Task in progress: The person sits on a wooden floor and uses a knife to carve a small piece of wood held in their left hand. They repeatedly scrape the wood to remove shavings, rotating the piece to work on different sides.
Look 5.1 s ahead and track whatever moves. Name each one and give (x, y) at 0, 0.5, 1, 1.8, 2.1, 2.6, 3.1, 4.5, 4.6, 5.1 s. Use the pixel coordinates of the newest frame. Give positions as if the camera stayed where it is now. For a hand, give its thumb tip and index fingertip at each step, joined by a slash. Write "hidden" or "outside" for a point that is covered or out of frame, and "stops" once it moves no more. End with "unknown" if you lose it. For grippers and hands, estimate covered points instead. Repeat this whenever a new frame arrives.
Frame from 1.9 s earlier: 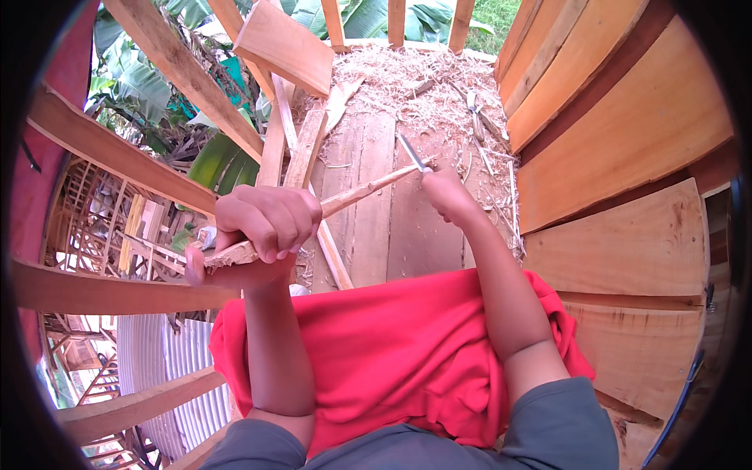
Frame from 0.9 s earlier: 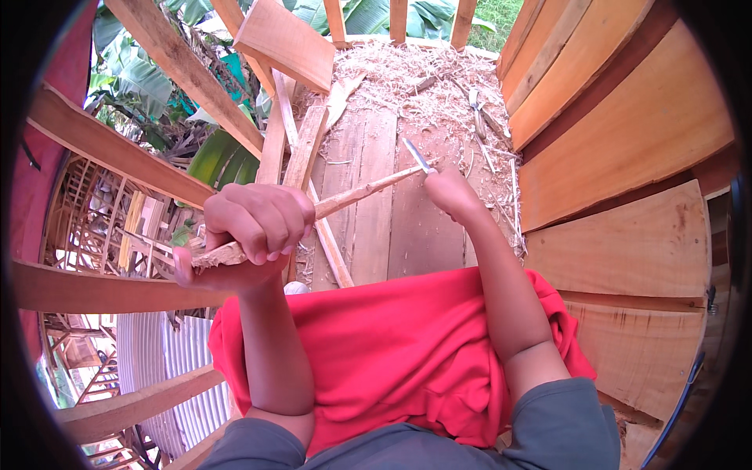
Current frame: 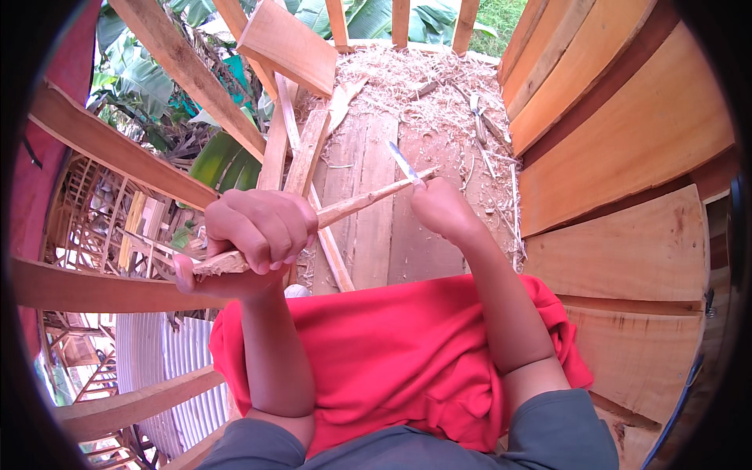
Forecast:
carved wooden piece with a flared end: (327, 215) (322, 215) (338, 207) (371, 203) (413, 191) (521, 75) (328, 160) (383, 79) (340, 116) (199, 249)
small knife: (408, 169) (401, 168) (400, 159) (416, 157) (436, 143) (503, 113) (407, 172) (425, 152) (405, 165) (443, 166)
left hand: (168, 266)/(257, 265) (164, 263)/(250, 265) (194, 260)/(273, 263) (240, 293)/(344, 275) (411, 318)/(444, 276) (400, 220)/(413, 197) (338, 173)/(264, 97) (234, 233)/(187, 126) (297, 206)/(246, 122) (145, 260)/(156, 233)
right hand: (421, 181)/(426, 199) (415, 185)/(418, 208) (409, 181)/(412, 211) (418, 159)/(419, 193) (419, 159)/(428, 175) (467, 133)/(470, 141) (416, 182)/(409, 169) (407, 177)/(407, 177) (393, 190)/(390, 185) (454, 182)/(453, 175)

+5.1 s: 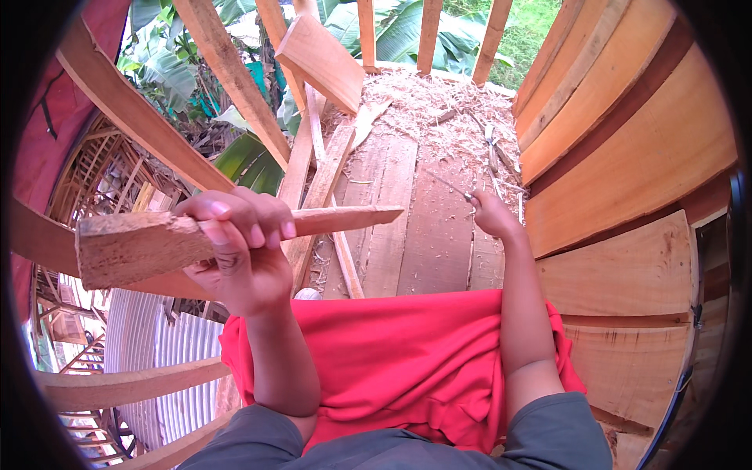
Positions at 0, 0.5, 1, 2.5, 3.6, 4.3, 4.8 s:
carved wooden piece with a flared end: (264, 227) (246, 224) (250, 223) (239, 225) (250, 222) (310, 211) (315, 227)
small knife: (456, 190) (453, 180) (464, 180) (468, 253) (475, 179) (395, 209) (391, 208)
left hand: (210, 228)/(222, 207) (180, 217)/(194, 198) (186, 217)/(198, 197) (174, 222)/(188, 200) (203, 239)/(222, 200) (309, 201)/(316, 216) (332, 220)/(333, 240)
right hand: (465, 205)/(464, 199) (463, 207)/(464, 199) (472, 210)/(474, 200) (494, 247)/(488, 233) (482, 200)/(486, 201) (399, 224)/(404, 229) (400, 204)/(400, 229)

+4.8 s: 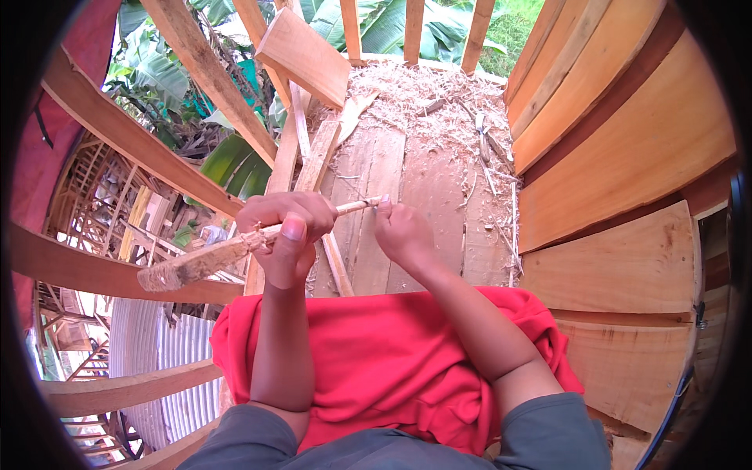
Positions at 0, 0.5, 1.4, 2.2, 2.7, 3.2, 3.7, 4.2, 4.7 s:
carved wooden piece with a flared end: (282, 230) (292, 227) (304, 226) (288, 217) (301, 227) (295, 212) (285, 220) (292, 228) (297, 223)
small knife: (376, 203) (380, 192) (394, 185) (377, 184) (398, 194) (404, 183) (376, 186) (381, 195) (406, 195)
left hand: (295, 223)/(304, 242) (303, 212)/(306, 237) (316, 195)/(324, 230) (298, 192)/(303, 226) (314, 209)/(306, 238) (299, 185)/(307, 218) (303, 195)/(303, 228) (309, 218)/(299, 241) (307, 214)/(296, 237)
right hand: (383, 199)/(387, 225) (406, 196)/(404, 224) (412, 194)/(413, 212) (410, 193)/(412, 209) (418, 195)/(421, 207) (419, 192)/(419, 208) (415, 193)/(417, 207) stops

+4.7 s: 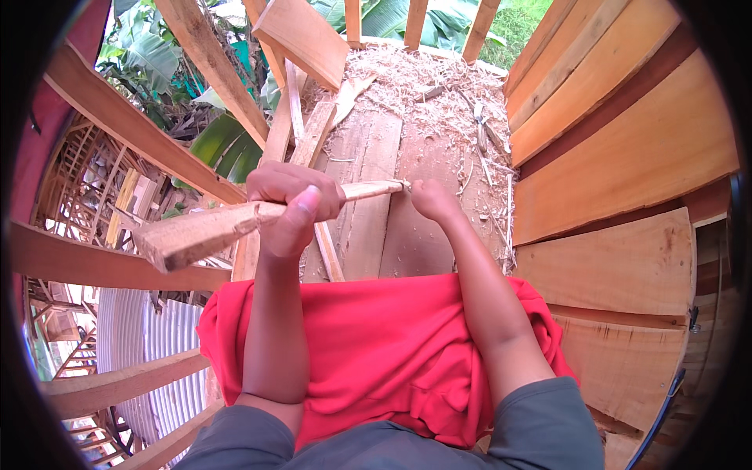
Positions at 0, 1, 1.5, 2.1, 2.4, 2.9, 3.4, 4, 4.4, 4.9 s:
carved wooden piece with a flared end: (291, 207) (268, 193) (267, 183) (264, 190) (271, 194) (281, 193) (283, 200) (282, 202) (297, 190) (270, 187)
small knife: (399, 181) (361, 168) (373, 169) (363, 168) (366, 172) (372, 166) (378, 168) (373, 166) (418, 180) (370, 161)
left hand: (303, 197)/(289, 223) (267, 152)/(279, 191) (256, 142)/(264, 179) (267, 151)/(271, 188) (287, 153)/(289, 192) (295, 161)/(295, 200) (303, 173)/(295, 207) (306, 181)/(297, 214) (316, 172)/(304, 206) (266, 152)/(272, 189)
right hand: (407, 181)/(412, 195) (392, 174)/(391, 197) (394, 172)/(390, 196) (396, 171)/(392, 191) (397, 173)/(394, 194) (400, 171)/(398, 189) (405, 173)/(404, 190) (405, 175)/(400, 187) (421, 185)/(423, 195) (384, 172)/(387, 192)

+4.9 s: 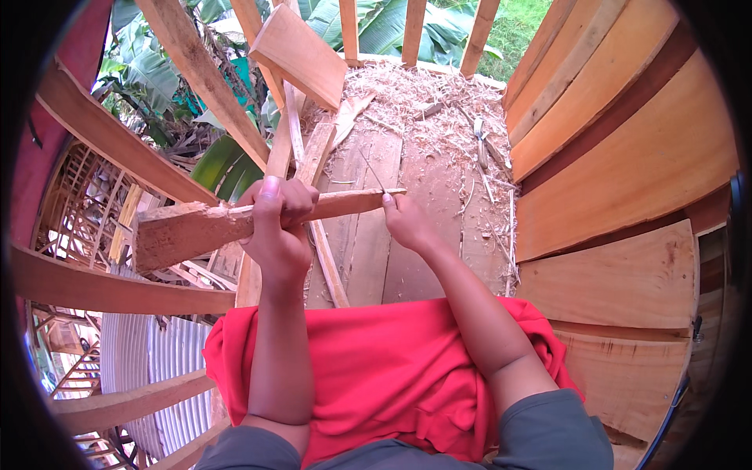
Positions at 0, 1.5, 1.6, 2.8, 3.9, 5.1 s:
small knife: (377, 181) (404, 189) (401, 190) (393, 179) (405, 195) (370, 179)
right hand: (392, 193)/(394, 212) (406, 195)/(409, 208) (401, 194)/(403, 206) (396, 196)/(396, 206) (407, 197)/(411, 220) (388, 192)/(390, 209)

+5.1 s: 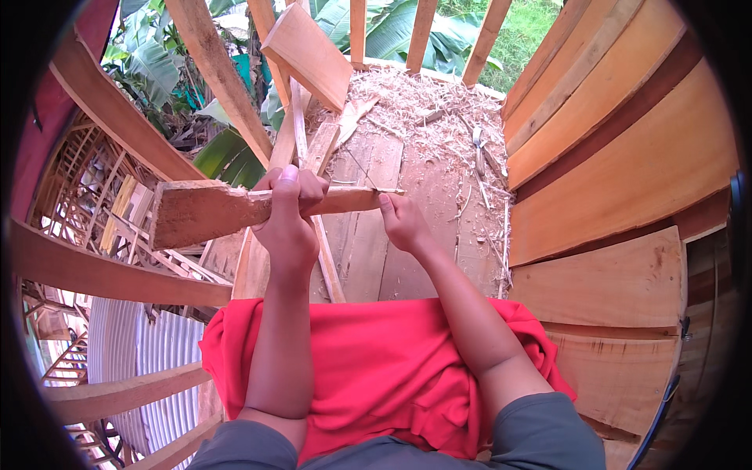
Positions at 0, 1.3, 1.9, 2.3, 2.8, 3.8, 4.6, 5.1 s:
carved wooden piece with a flared end: (284, 204) (279, 200) (265, 198) (272, 201) (275, 201) (278, 199) (282, 194) (274, 200)
small knife: (369, 181) (398, 185) (340, 206) (373, 182) (371, 176) (399, 194) (408, 199) (405, 203)
left hand: (287, 167)/(288, 200) (290, 165)/(289, 199) (251, 161)/(258, 189) (274, 163)/(275, 195) (283, 165)/(284, 198) (285, 162)/(289, 198) (288, 161)/(289, 194) (282, 164)/(284, 200)
right hand: (386, 193)/(387, 211) (401, 195)/(404, 215) (371, 196)/(377, 217) (386, 191)/(387, 209) (390, 194)/(394, 212) (399, 197)/(402, 211) (409, 203)/(413, 215) (408, 204)/(416, 219)

